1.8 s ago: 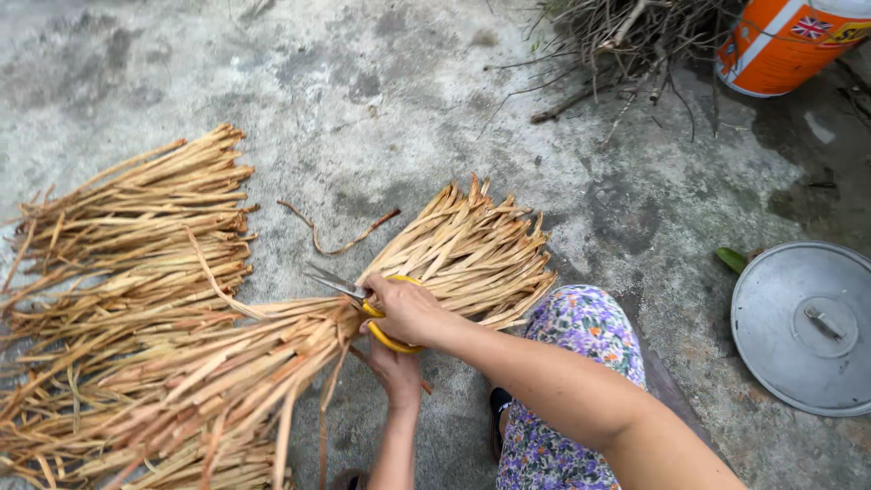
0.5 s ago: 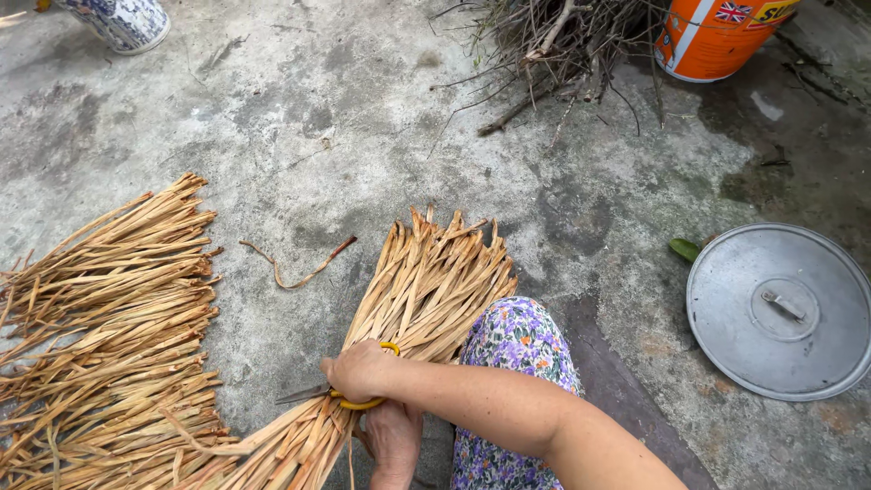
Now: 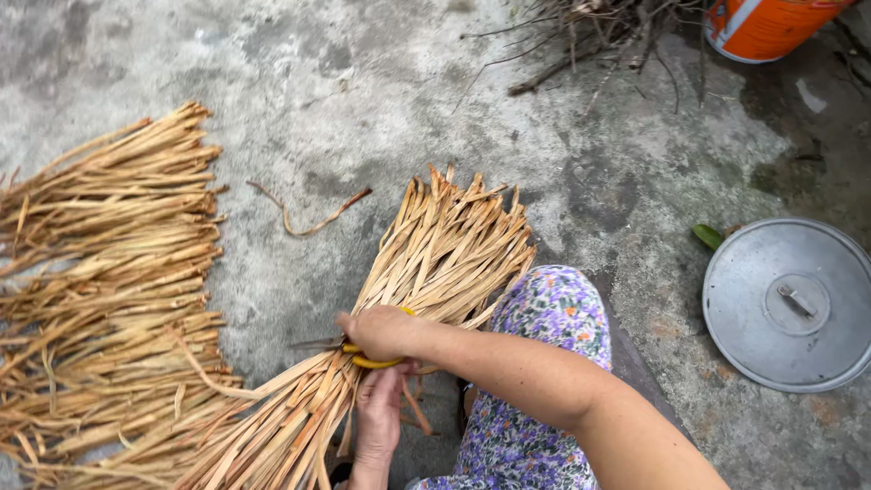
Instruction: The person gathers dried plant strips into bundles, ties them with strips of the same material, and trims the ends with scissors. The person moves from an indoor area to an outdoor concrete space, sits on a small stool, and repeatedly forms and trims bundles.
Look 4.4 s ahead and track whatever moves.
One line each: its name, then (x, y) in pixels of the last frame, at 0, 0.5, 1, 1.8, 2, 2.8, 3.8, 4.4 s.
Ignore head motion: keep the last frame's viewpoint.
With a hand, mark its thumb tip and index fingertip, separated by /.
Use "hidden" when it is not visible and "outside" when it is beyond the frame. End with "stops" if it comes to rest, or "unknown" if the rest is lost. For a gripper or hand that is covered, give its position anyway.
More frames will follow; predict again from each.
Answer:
yellow-handled scissors: (351, 348) (347, 308) (333, 254) (313, 277) (315, 295) (319, 283) (317, 247) (318, 284)
large bundle of dried plant strips: (361, 340) (329, 327) (268, 312) (258, 316) (263, 316) (260, 310) (193, 315) (124, 335)
single dried tying strip: hidden hidden hidden hidden hidden hidden (248, 257) (223, 330)
left hand: (392, 374)/(402, 367) (357, 345)/(339, 323) (278, 321)/(261, 290) (303, 326)/(287, 302) (317, 321)/(297, 305) (286, 314)/(278, 287) (208, 302)/(173, 287) (93, 309)/(67, 304)
right hand: (358, 345)/(355, 328) (356, 331)/(344, 310) (333, 286)/(318, 263) (315, 310)/(300, 275) (312, 315)/(295, 285) (311, 306)/(279, 273) (305, 277)/(298, 246) (309, 349)/(287, 302)

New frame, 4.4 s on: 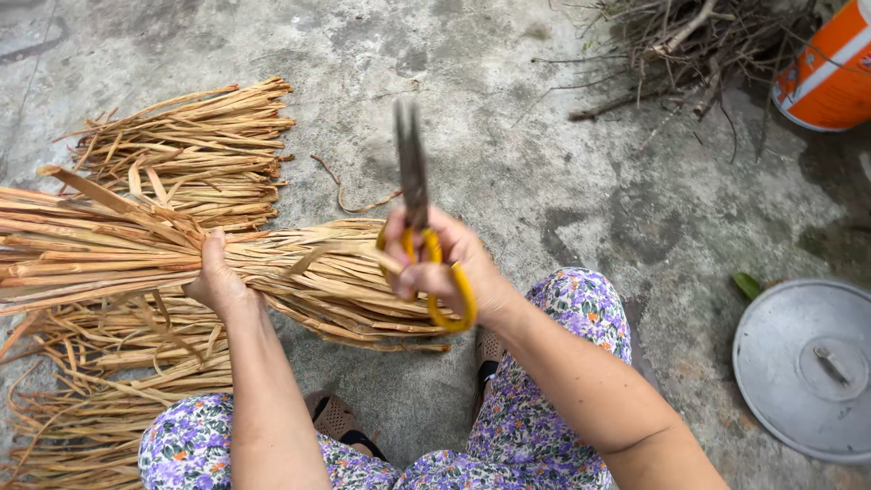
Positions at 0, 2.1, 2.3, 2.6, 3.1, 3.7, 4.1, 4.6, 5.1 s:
yellow-handled scissors: (419, 229) (715, 172) (749, 188) (720, 197) (590, 204) (634, 193) (567, 203) (500, 304) (549, 283)
large bundle of dried plant strips: (218, 259) hidden (166, 139) (387, 233) (368, 263) stops
single dried tying strip: (340, 248) (657, 167) (686, 185) (652, 239) (544, 221) (452, 261) (409, 327) hidden hidden
right hand: (402, 279)/(390, 238) (675, 178)/(698, 162) (704, 194)/(728, 179) (677, 205)/(701, 187) (555, 227)/(576, 199) (587, 210)/(624, 182) (537, 230)/(558, 197) (486, 307)/(497, 306) (527, 293)/(538, 280)

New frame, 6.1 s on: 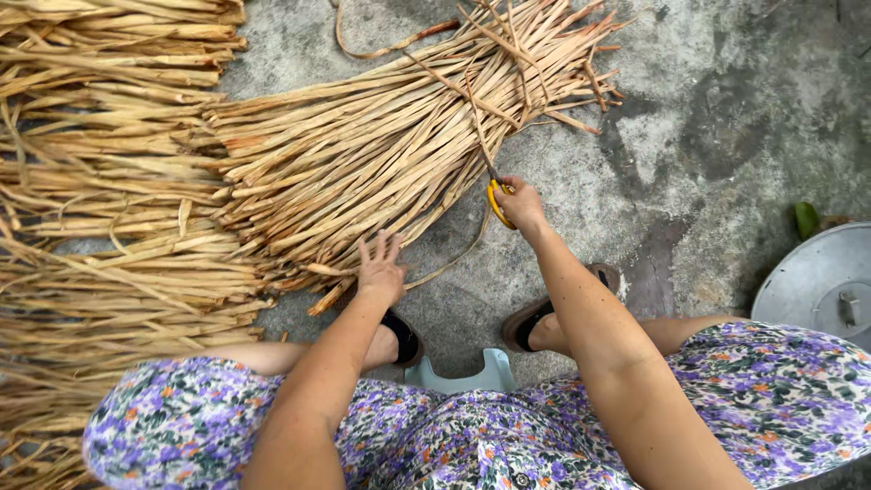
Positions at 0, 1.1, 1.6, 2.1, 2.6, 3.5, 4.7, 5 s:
yellow-handled scissors: (495, 188) (499, 261) (514, 238) (508, 244) (483, 288) (741, 244) (664, 236) (690, 253)
small bunch of dried plant strips: (456, 245) (474, 216) (458, 208) (491, 238) (438, 186) (471, 186) (444, 175) (448, 179)
left hand: (397, 288)/(403, 262) (432, 275)/(420, 243) (454, 231)/(448, 226) (481, 226)/(497, 231) (463, 134)/(488, 118) (496, 189)/(520, 200) (454, 168)/(481, 184) (463, 172)/(489, 186)
right hand: (495, 189)/(501, 179) (491, 253)/(496, 255) (505, 223)/(503, 230) (483, 241)/(500, 218) (461, 304)/(485, 259) (712, 244)/(700, 230) (650, 235)/(647, 217) (664, 254)/(661, 234)

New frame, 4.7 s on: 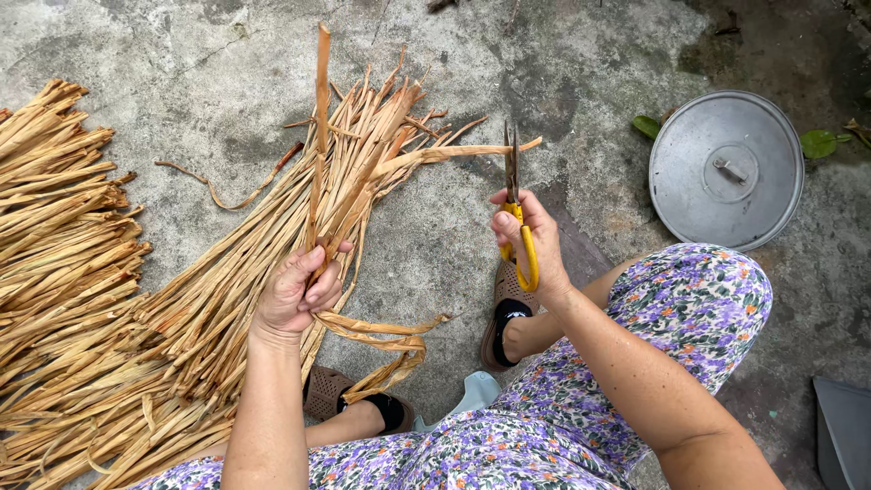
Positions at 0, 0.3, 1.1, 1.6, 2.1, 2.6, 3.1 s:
yellow-handled scissors: (513, 207) (530, 209) (486, 238) (489, 238) (488, 209) (613, 146) (590, 165)
small bunch of dried plant strips: (320, 259) (323, 260) (359, 263) (364, 261) (411, 230) (518, 202) (492, 213)
left hand: (318, 250)/(349, 249) (324, 249)/(355, 247) (370, 255)/(397, 256) (373, 258)/(398, 260) (425, 231)/(438, 237) (458, 291)/(454, 282) (402, 319)/(390, 312)
right hand: (500, 212)/(495, 200) (510, 220)/(506, 207) (470, 254)/(469, 244) (473, 262)/(475, 241) (475, 238)/(473, 205) (574, 143)/(584, 126) (578, 155)/(593, 152)

